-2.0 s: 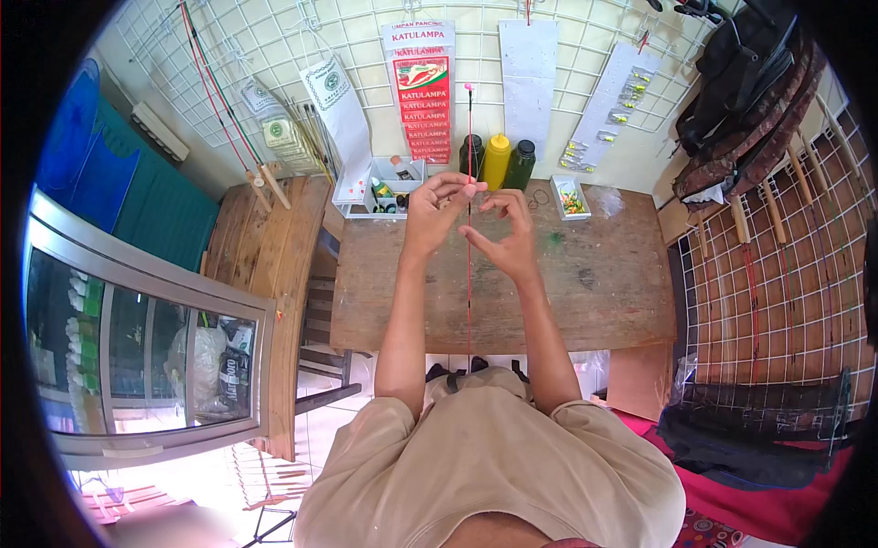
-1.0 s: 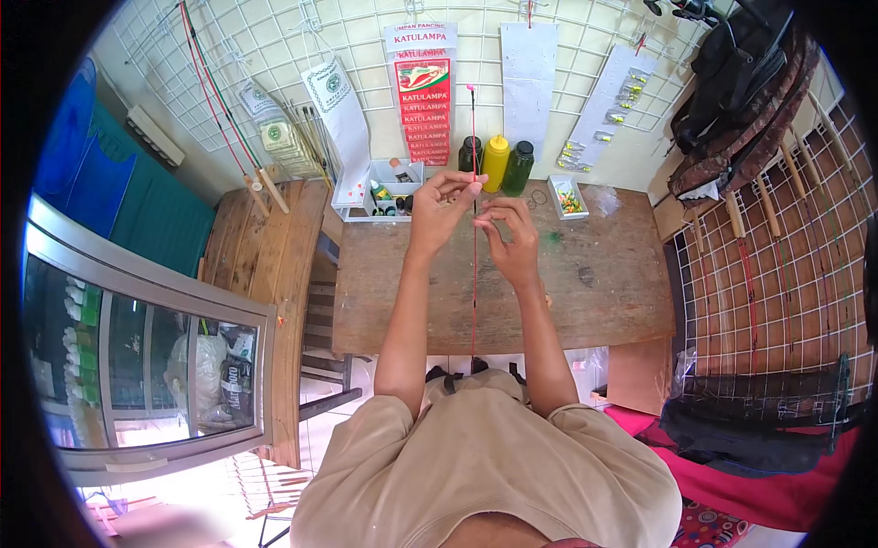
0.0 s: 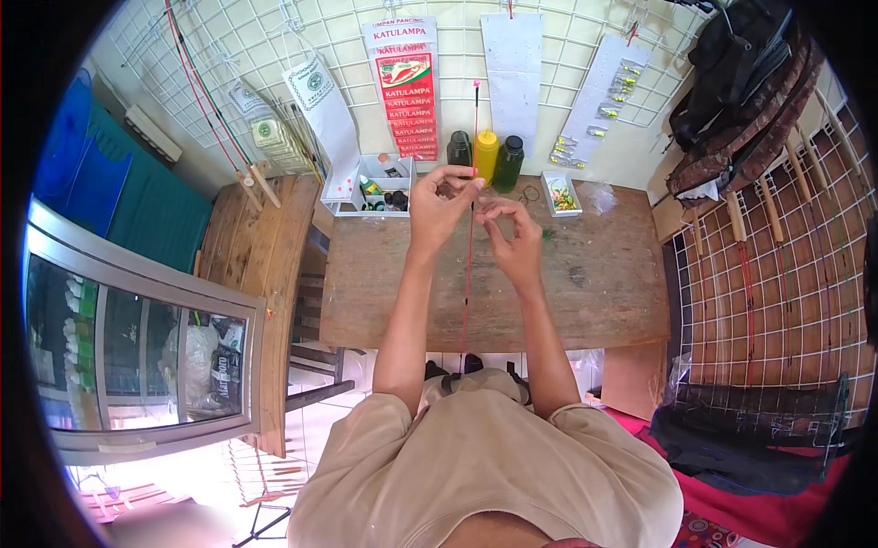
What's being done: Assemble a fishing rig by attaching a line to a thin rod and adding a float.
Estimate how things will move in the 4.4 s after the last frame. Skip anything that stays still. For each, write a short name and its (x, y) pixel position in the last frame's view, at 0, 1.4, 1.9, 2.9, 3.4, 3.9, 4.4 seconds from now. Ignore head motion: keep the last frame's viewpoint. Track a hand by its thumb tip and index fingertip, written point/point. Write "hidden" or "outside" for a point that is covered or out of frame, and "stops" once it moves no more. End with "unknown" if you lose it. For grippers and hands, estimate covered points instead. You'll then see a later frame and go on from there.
thin red fishing rod with pink tip bead: (472, 219) (485, 216) (496, 217) stops
left hand: (481, 185)/(475, 174) (488, 189)/(476, 168) (497, 193)/(485, 176) (496, 191)/(496, 176) (495, 187)/(496, 178) (496, 191)/(494, 181) (493, 198)/(490, 184)
right hand: (484, 217)/(489, 215) (506, 204)/(521, 209) (509, 201)/(522, 185) (516, 200)/(500, 165) (514, 194)/(502, 170) (512, 192)/(504, 181) (513, 195)/(510, 192)

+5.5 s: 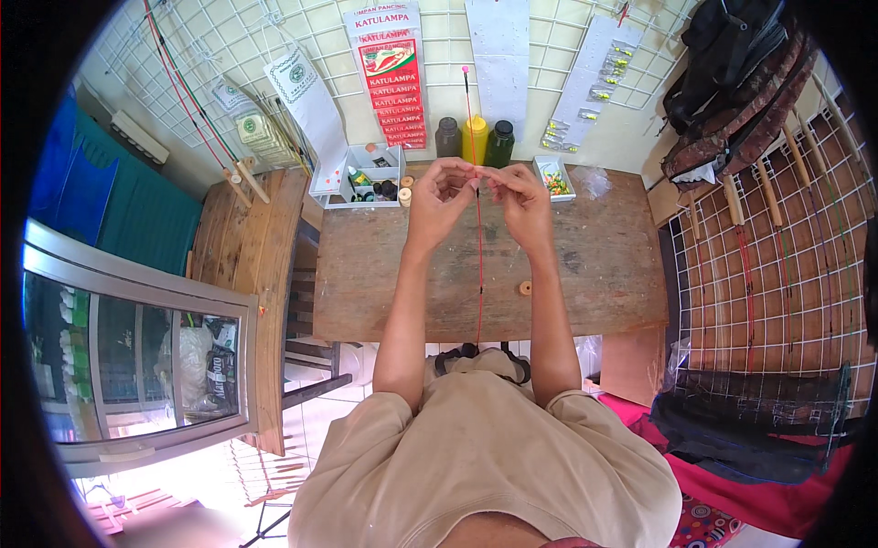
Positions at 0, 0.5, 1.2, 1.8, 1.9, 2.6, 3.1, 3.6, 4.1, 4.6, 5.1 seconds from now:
left hand: (475, 185)/(469, 168) (494, 191)/(474, 165) (483, 183)/(467, 164) (482, 184)/(465, 170) (482, 184)/(463, 170) (484, 187)/(457, 160) (498, 198)/(469, 158) (490, 195)/(488, 176) (484, 194)/(486, 181) unknown
right hand: (500, 188)/(482, 166) (498, 190)/(479, 167) (504, 180)/(508, 171) (497, 188)/(489, 181) (498, 187)/(490, 179) (499, 186)/(496, 172) (503, 183)/(503, 170) (508, 186)/(505, 176) (503, 187)/(501, 177) (496, 198)/(504, 174) (487, 197)/(490, 185)

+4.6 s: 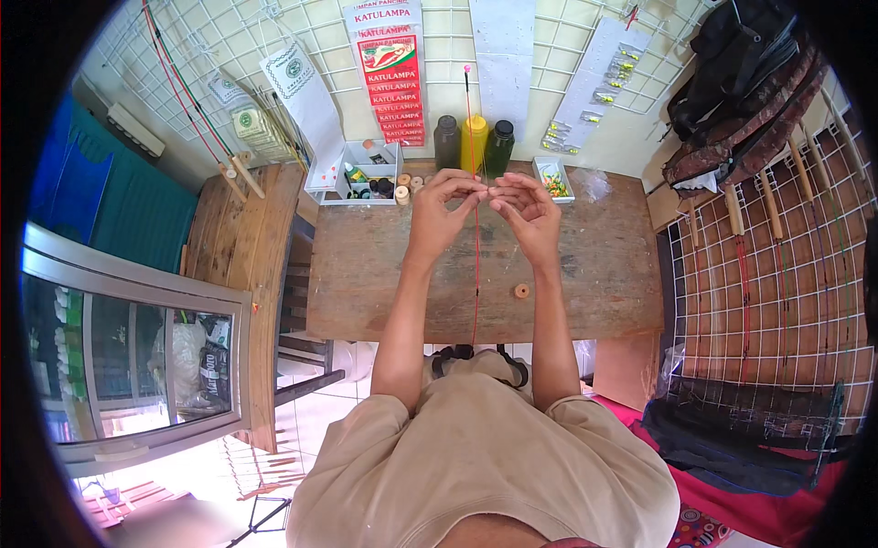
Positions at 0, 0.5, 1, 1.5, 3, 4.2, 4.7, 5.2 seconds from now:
right hand: (495, 201)/(504, 177) (485, 200)/(489, 187) (493, 192)/(498, 186) (496, 197)/(492, 179) (503, 197)/(499, 188) (501, 194)/(491, 186) stops

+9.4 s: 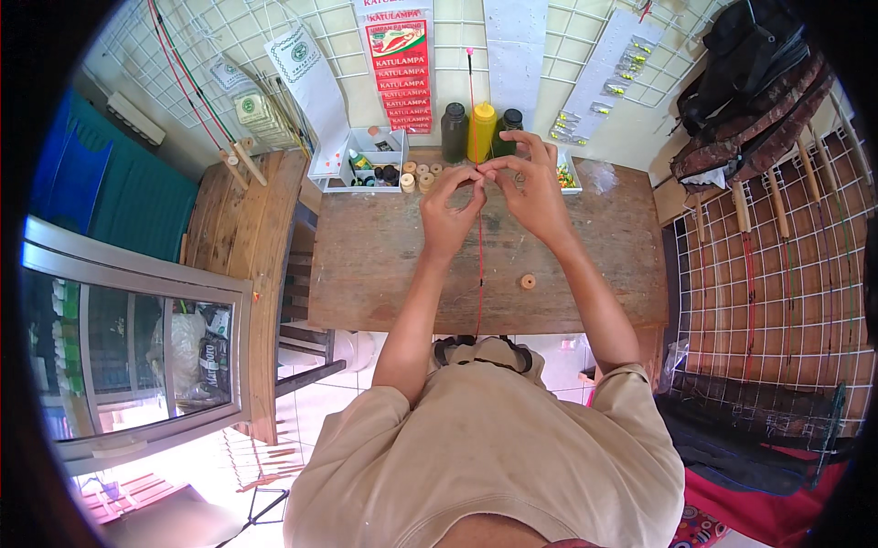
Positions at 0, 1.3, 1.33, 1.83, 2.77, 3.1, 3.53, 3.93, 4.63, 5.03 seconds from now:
left hand: (479, 183)/(477, 175) (472, 182)/(471, 174) (472, 182)/(471, 174) (464, 187)/(463, 179) (486, 195)/(470, 176) (490, 197)/(480, 181) (483, 190)/(471, 177) (478, 187)/(463, 171) (474, 185)/(458, 165) (475, 185)/(448, 154)
right hand: (497, 178)/(485, 168) (488, 159)/(484, 155) (487, 159)/(482, 156) (484, 159)/(481, 158) (486, 157)/(486, 156) (492, 159)/(490, 156) (500, 162)/(496, 158) (506, 166)/(504, 160) (492, 179)/(492, 167) (479, 173)/(479, 152)

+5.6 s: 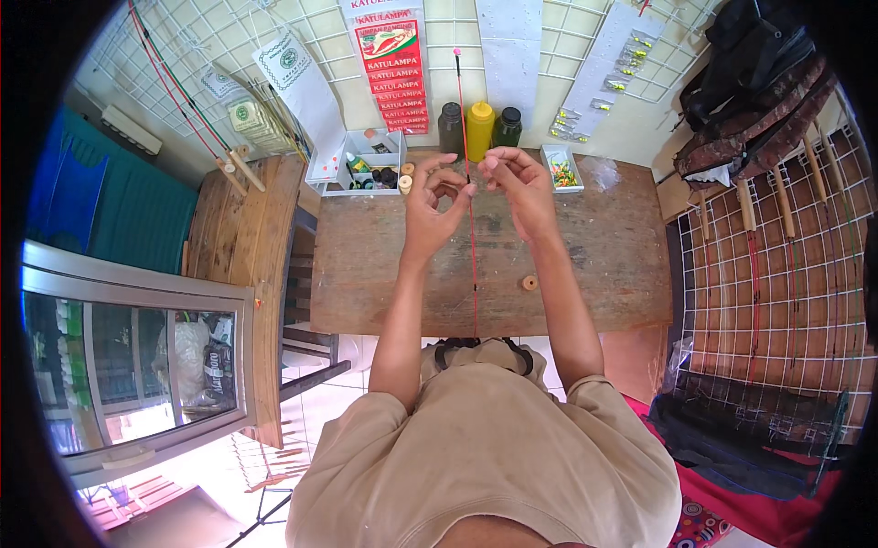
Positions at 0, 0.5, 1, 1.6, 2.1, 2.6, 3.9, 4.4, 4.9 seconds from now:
left hand: (473, 190)/(453, 157) (470, 188)/(463, 155) (465, 192)/(465, 168) (465, 187)/(465, 175) (456, 163)/(454, 144) (464, 174)/(455, 166) (470, 194)/(482, 177) (475, 194)/(481, 184) (482, 195)/(478, 186)
right hand: (489, 161)/(485, 157) (512, 139)/(527, 114) (516, 138)/(543, 107) (509, 139)/(514, 117) (484, 180)/(496, 164) (498, 181)/(512, 178) (486, 193)/(505, 163) (489, 197)/(505, 179) (490, 202)/(500, 183)

